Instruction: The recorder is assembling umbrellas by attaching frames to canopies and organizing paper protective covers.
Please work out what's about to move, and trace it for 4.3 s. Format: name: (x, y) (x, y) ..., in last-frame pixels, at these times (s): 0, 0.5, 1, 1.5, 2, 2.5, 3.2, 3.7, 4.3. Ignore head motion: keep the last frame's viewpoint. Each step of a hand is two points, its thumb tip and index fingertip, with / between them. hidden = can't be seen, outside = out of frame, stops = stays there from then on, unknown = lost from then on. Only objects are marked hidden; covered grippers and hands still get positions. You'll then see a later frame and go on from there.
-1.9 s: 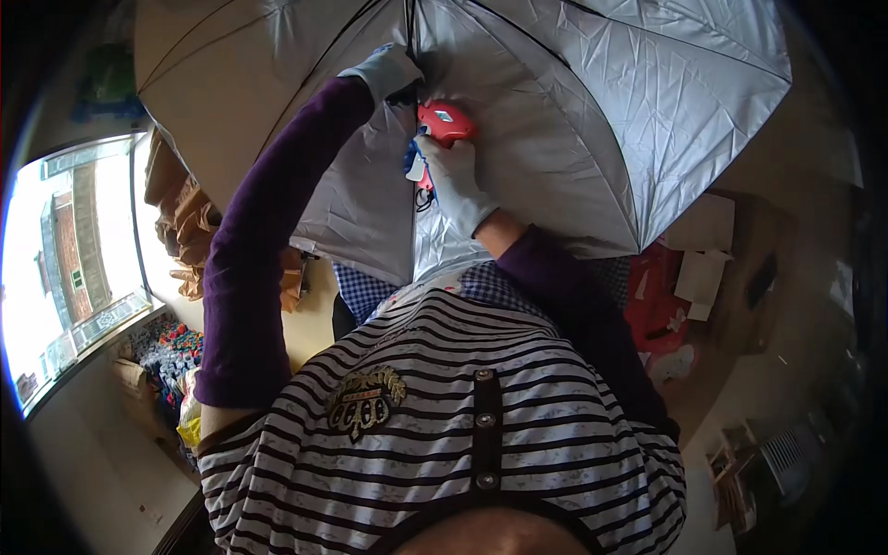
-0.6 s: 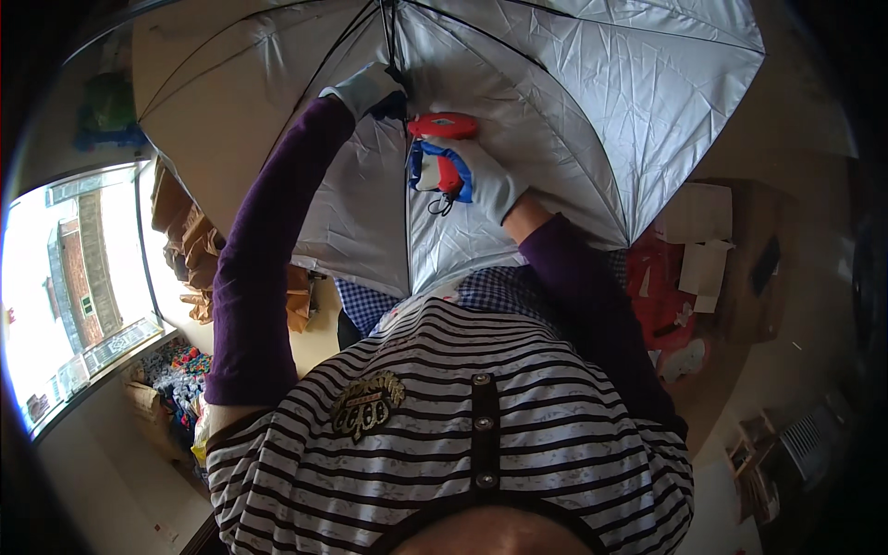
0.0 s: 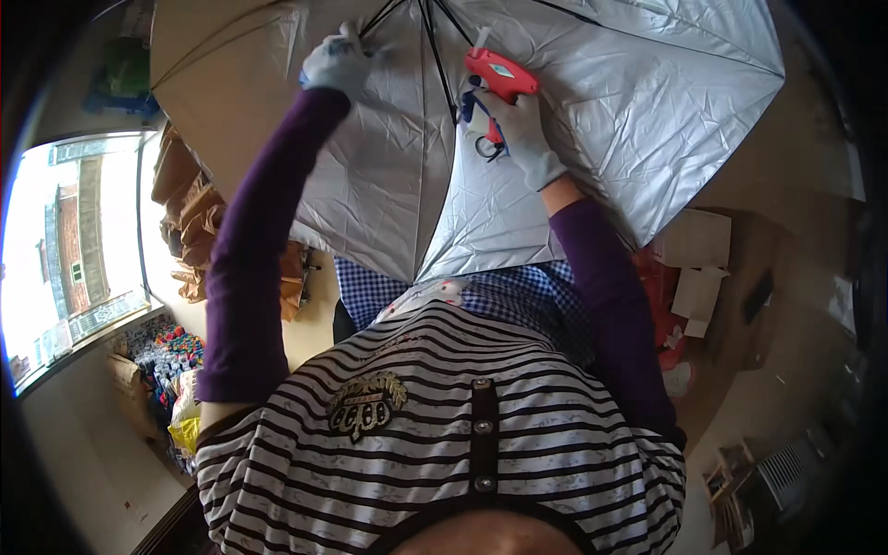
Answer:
red tagging gun: (498, 86) (485, 101) (455, 134) (456, 133) (458, 125) (492, 100) (466, 119) (461, 131) (462, 129)
left hand: (374, 51)/(345, 39) (432, 81)/(425, 91) (433, 81)/(422, 90) (426, 80)/(420, 93) (409, 65)/(404, 67) (408, 68)/(375, 64) (427, 74)/(415, 80) (428, 71)/(422, 86) (425, 80)/(420, 90)
right hand: (479, 93)/(480, 82) (471, 112)/(475, 106) (435, 138)/(439, 144) (443, 137)/(443, 135) (440, 129)/(433, 131) (469, 108)/(470, 107) (449, 124)/(451, 130) (442, 136)/(445, 144) (442, 134)/(444, 131)

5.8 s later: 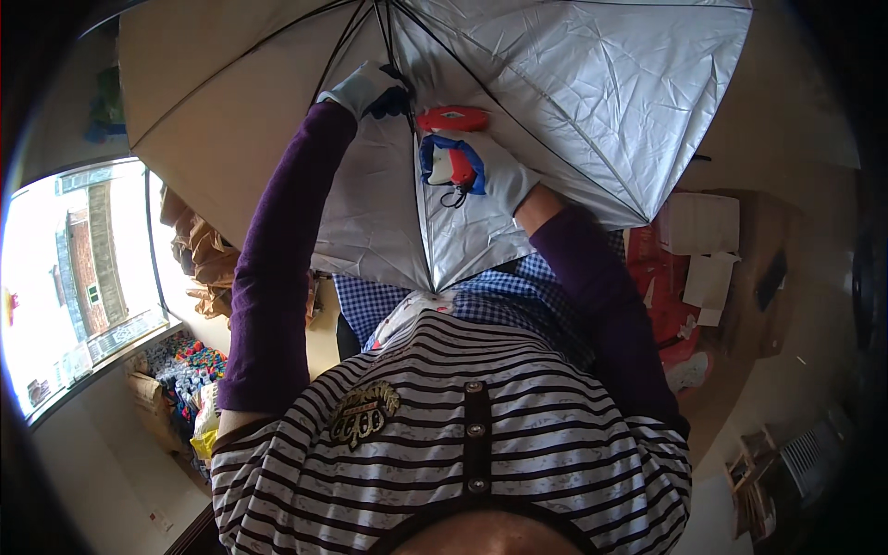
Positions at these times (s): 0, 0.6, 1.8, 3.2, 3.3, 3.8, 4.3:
brown umbrella with silver lining: (430, 83) (425, 87) (421, 84) (410, 90) (409, 89) (436, 81) (441, 83)
red tagging gun: (454, 132) (455, 129) (451, 131) (445, 94) (463, 103) (464, 117) (457, 131)
left hand: (408, 86)/(407, 94) (405, 85)/(406, 92) (408, 87)/(411, 94) (336, 71)/(321, 68) (352, 73)/(329, 67) (423, 75)/(410, 84) (413, 80)/(412, 90)
right hand: (439, 133)/(430, 131) (444, 141)/(432, 143) (430, 158)/(423, 152) (428, 104)/(428, 95) (441, 114)/(443, 103) (448, 123)/(448, 123) (437, 140)/(441, 142)

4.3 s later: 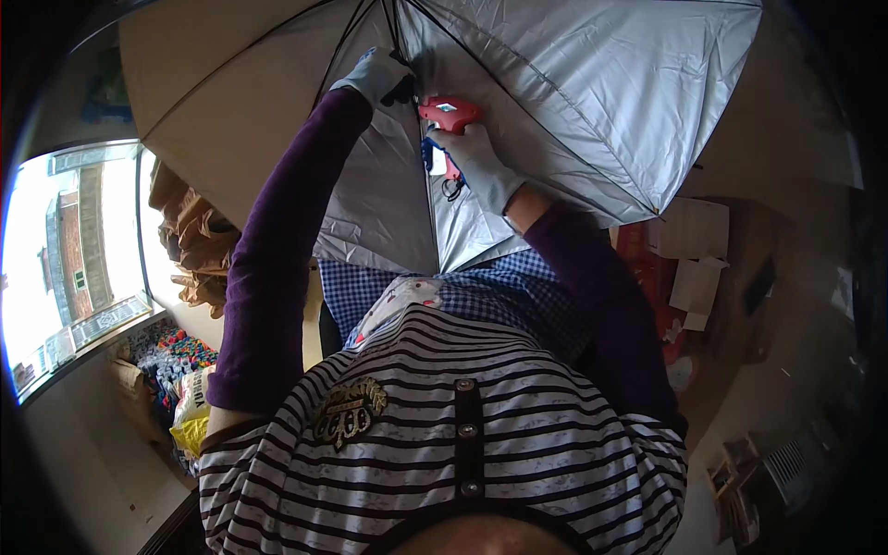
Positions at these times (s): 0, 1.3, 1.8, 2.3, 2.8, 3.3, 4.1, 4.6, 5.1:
brown umbrella with silver lining: (437, 76) (423, 65) (425, 76) (439, 77) (448, 79) (464, 70) (402, 65) (422, 79) (437, 82)
red tagging gun: (450, 123) (431, 108) (472, 90) (454, 124) (455, 128) (477, 122) (447, 71) (466, 99) (454, 119)
left hand: (409, 72)/(408, 82) (372, 58)/(364, 59) (406, 71)/(376, 66) (416, 70)/(412, 80) (419, 74)/(414, 85) (425, 79)/(426, 83) (321, 30)/(319, 30) (388, 65)/(363, 49) (422, 73)/(414, 85)
right hand: (429, 132)/(433, 134) (420, 111)/(408, 123) (450, 99)/(450, 93) (434, 128)/(435, 132) (435, 134)/(438, 138) (455, 128)/(450, 132) (431, 97)/(432, 80) (446, 106)/(446, 103) (436, 123)/(437, 123)

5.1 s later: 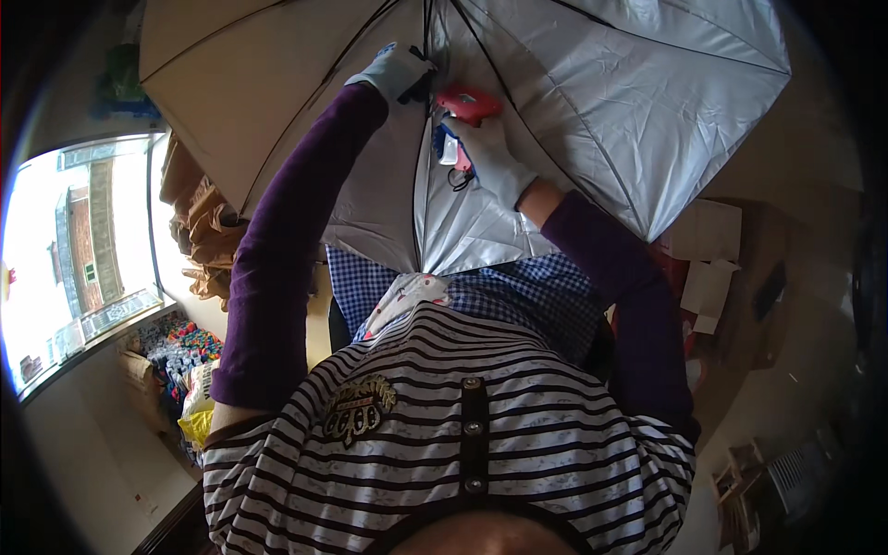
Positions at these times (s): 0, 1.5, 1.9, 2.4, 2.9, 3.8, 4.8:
brown umbrella with silver lining: (451, 76) (434, 50) (445, 66) (471, 70) (476, 83) (473, 74) (460, 63)
red tagging gun: (468, 114) (460, 93) (478, 97) (483, 110) (470, 129) (474, 127) (485, 98)
left hand: (436, 67)/(428, 79) (372, 39)/(367, 33) (418, 69)/(381, 55) (455, 80)/(438, 86) (450, 70)/(440, 80) (444, 80)/(435, 85) (440, 55)/(423, 57)
right hand: (449, 118)/(451, 118) (446, 95)/(447, 91) (457, 109)/(459, 102) (460, 114)/(463, 115) (448, 135)/(452, 142) (460, 123)/(456, 125) (461, 106)/(463, 106)

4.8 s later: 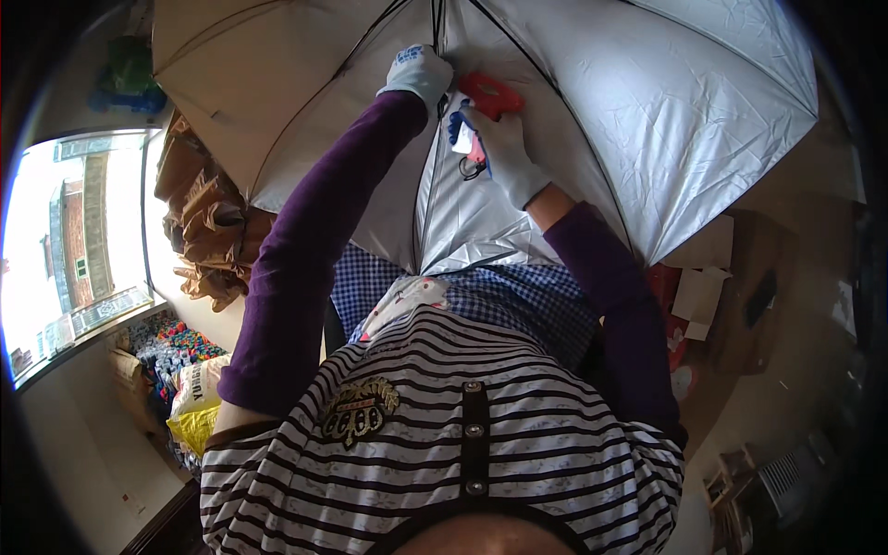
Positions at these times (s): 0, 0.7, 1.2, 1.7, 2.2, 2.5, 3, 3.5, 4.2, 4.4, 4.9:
brown umbrella with silver lining: (465, 69) (477, 83) (467, 71) (472, 67) (469, 93) (458, 63) (147, 64) (109, 109) (53, 215) (165, 165) (249, 147)
red tagging gun: (488, 104) (470, 130) (476, 123) (485, 141) (719, 303) hidden hidden hidden hidden hidden hidden
left hand: (445, 61)/(428, 62) (443, 63)/(431, 82) (446, 70)/(433, 85) (442, 66)/(435, 79) outside outside unknown
right hand: (465, 112)/(466, 111) (450, 134)/(450, 136) (462, 118)/(451, 124) (469, 142)/(465, 139) (687, 296)/(692, 283) (628, 321)/(631, 325) (639, 326)/(647, 341) (532, 111)/(526, 67) (359, 193)/(346, 200) (320, 168)/(322, 167) (379, 168)/(391, 184)

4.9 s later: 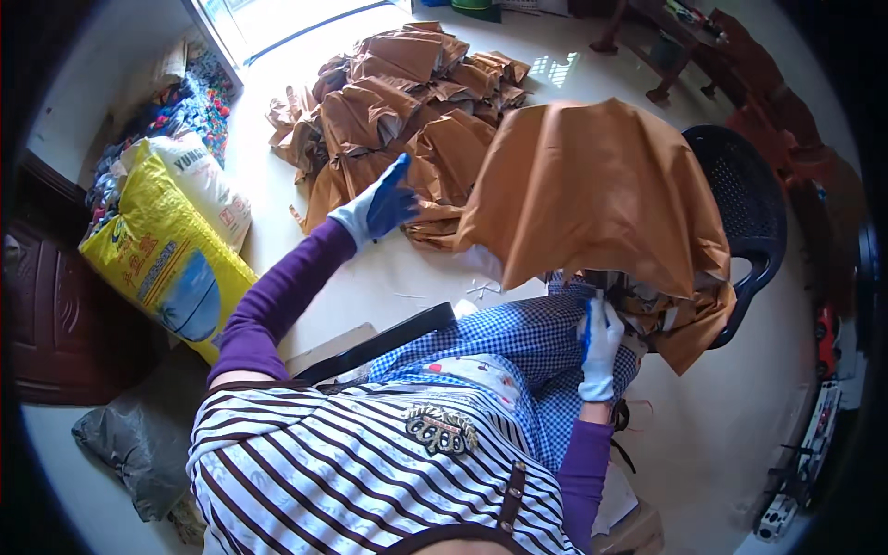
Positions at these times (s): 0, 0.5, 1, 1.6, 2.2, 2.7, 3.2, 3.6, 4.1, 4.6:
brown umbrella with silver lining: (590, 201) (506, 214) (406, 31) (432, 58) stops
brown umbrella with silver lining: (687, 319) (687, 319) (687, 319) (687, 319) (739, 290) (696, 250) (685, 231) (586, 106) (464, 217) (523, 227)
brown umbrella with silver lining: hidden hidden hidden hidden (706, 284) (706, 284) (706, 284) (706, 284) (669, 258) (670, 281)
left hand: (412, 178)/(429, 192) (490, 195)/(509, 203) (420, 22)/(412, 29) (564, 267)/(574, 252) (628, 310)/(644, 290) (637, 219)/(655, 182) (630, 302)/(624, 285) (608, 147)/(626, 151) (469, 221)/(462, 228) (526, 254)/(536, 244)
right hand: (591, 299)/(580, 310) (587, 301)/(593, 285) (590, 306)/(598, 293) (682, 316)/(700, 334) (831, 229)/(825, 222) (847, 239)/(841, 228) (788, 144)/(777, 133) (703, 245)/(710, 234) (621, 254)/(662, 253) (664, 308)/(671, 309)

